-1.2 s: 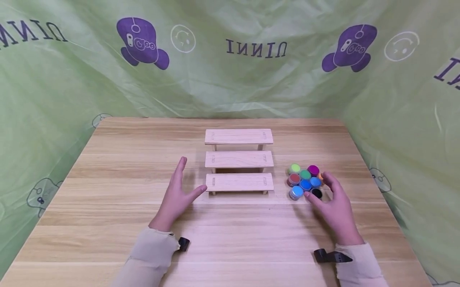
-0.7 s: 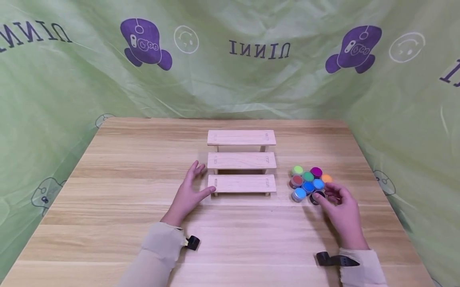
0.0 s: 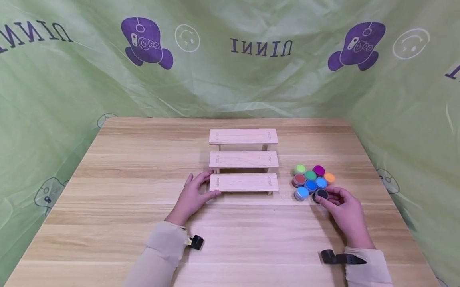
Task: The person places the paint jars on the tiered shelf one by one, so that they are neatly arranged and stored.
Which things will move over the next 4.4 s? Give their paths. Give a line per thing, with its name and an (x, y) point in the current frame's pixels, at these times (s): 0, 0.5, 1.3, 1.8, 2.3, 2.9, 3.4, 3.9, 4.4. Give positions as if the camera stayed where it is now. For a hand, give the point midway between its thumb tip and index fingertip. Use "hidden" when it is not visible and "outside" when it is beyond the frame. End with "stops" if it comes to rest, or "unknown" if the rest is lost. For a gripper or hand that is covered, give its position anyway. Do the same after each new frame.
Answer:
black paint jar: (321, 196) (321, 196) (322, 191) (312, 183) (297, 174) (287, 163) (278, 154) (273, 149) (265, 144)
right hand: (323, 193) (323, 194) (323, 189) (313, 182) (299, 173) (287, 161) (278, 153) (272, 148) (265, 144)

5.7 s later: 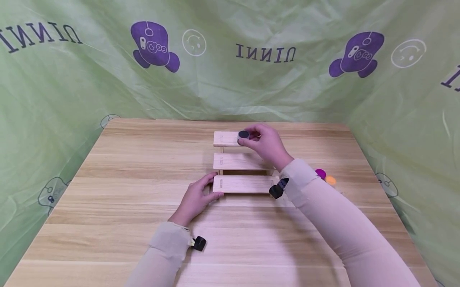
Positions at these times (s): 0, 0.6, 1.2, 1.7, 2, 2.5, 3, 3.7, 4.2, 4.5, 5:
black paint jar: (244, 137) (232, 136) (226, 135) stops
right hand: (241, 137) (231, 134) (225, 132) (223, 133) (225, 133) (229, 134) (237, 136) (250, 143) (260, 151) (265, 154) (274, 161)

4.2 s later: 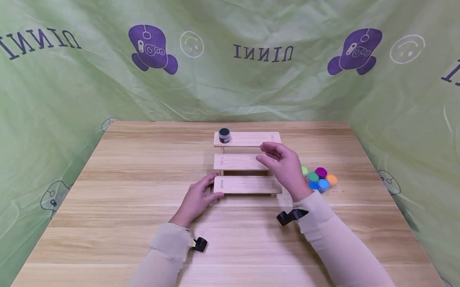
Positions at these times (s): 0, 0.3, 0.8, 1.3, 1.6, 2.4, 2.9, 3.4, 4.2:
right hand: (260, 150) (265, 154) (273, 160) (284, 167) (293, 168) (317, 170) (330, 170) (336, 172) (334, 178)

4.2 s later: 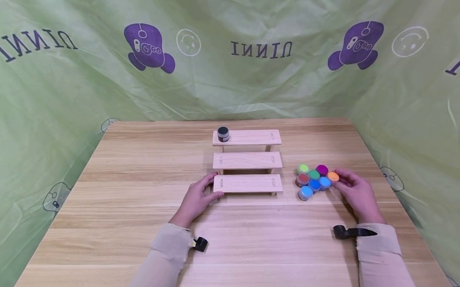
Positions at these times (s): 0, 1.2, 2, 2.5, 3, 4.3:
orange paint jar: (332, 178) (336, 171) (326, 163) (315, 155) (303, 150) (275, 138)
right hand: (335, 176) (340, 168) (329, 159) (318, 152) (304, 146) (276, 136)

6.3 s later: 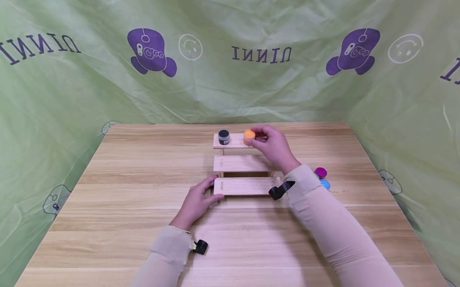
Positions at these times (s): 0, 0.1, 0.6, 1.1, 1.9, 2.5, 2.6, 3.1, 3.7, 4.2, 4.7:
right hand: (249, 136) (248, 136) (249, 136) (256, 137) (263, 140) (271, 144) (273, 145) (284, 149) (296, 156) (299, 162) (308, 167)

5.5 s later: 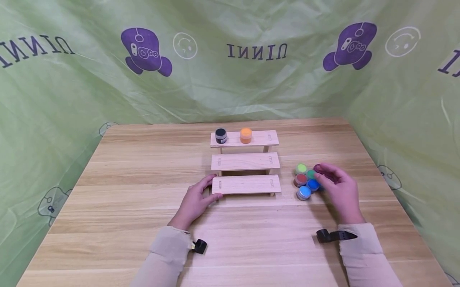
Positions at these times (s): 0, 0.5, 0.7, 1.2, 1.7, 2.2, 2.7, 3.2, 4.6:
light blue paint jar: (324, 180) (324, 180) (324, 180) (322, 183) (322, 183) (324, 182) (326, 178) (322, 176) (302, 160)
right hand: (318, 170) (323, 174) (322, 175) (324, 179) (324, 182) (327, 181) (328, 177) (324, 174) (303, 157)

